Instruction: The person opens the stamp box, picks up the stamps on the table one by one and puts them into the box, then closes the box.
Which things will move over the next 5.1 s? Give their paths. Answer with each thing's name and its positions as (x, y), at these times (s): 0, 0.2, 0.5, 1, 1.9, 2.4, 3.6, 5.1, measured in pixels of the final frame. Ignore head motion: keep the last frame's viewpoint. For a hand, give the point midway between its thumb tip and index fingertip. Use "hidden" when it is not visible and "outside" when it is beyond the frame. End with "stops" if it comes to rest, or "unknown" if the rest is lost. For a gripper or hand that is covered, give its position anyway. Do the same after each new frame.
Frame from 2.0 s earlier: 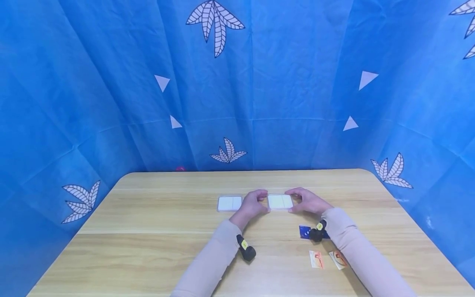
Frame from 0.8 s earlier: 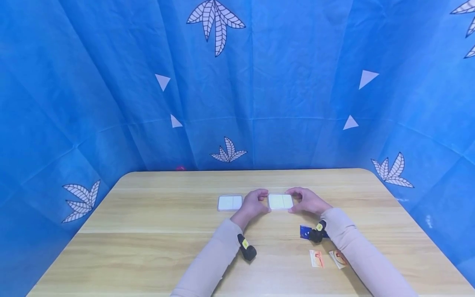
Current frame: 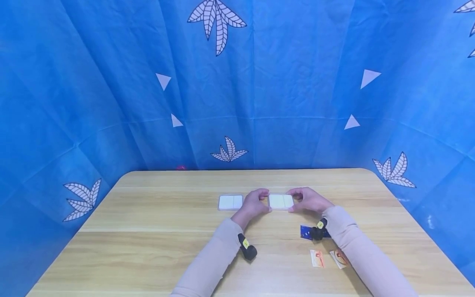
clear plastic box lid: (281, 200) (281, 200) (281, 200) (281, 200) (281, 200) (281, 200) (284, 187) (283, 187)
right hand: (285, 204) (285, 204) (285, 203) (286, 203) (285, 204) (286, 202) (289, 187) (289, 183)

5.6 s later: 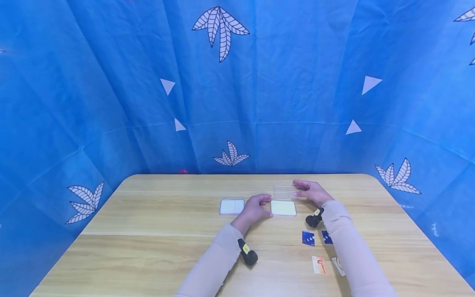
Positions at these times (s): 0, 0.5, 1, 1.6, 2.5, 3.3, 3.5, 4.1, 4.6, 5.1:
left hand: (270, 206) (270, 207) (270, 205) (250, 194) (222, 199) (219, 204) stops
right hand: (292, 188) (292, 187) (285, 186) (270, 188) (248, 198) (239, 203) (238, 204) (236, 207) stops

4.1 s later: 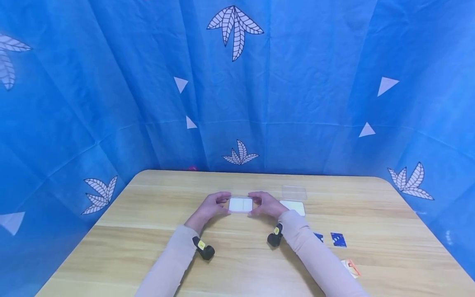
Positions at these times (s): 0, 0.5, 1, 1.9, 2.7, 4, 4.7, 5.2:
clear plastic box lid: (240, 205) (241, 205) (240, 205) (241, 202) (242, 200) (242, 191) stops
right hand: (245, 205) (245, 206) (244, 208) (245, 206) (247, 202) (247, 188) stops

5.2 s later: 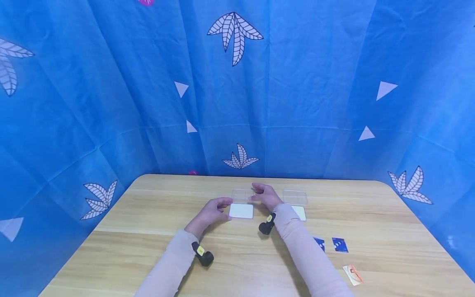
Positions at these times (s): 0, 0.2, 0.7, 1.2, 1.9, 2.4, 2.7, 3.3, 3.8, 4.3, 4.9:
right hand: (247, 192) (248, 192) (250, 190) (256, 188) (275, 190) (289, 198) (300, 203) (322, 214) (336, 228) (342, 238) (341, 241)

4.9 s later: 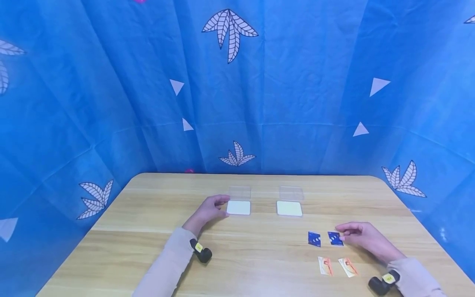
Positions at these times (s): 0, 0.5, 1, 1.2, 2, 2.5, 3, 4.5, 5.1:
dark blue stamp: (335, 238) (335, 238) (336, 238) (335, 238) (336, 237) (336, 236) (337, 237) (335, 234) (322, 225)
right hand: (337, 235) (336, 235) (335, 236) (335, 236) (334, 235) (335, 236) (336, 236) (335, 231) (323, 223)

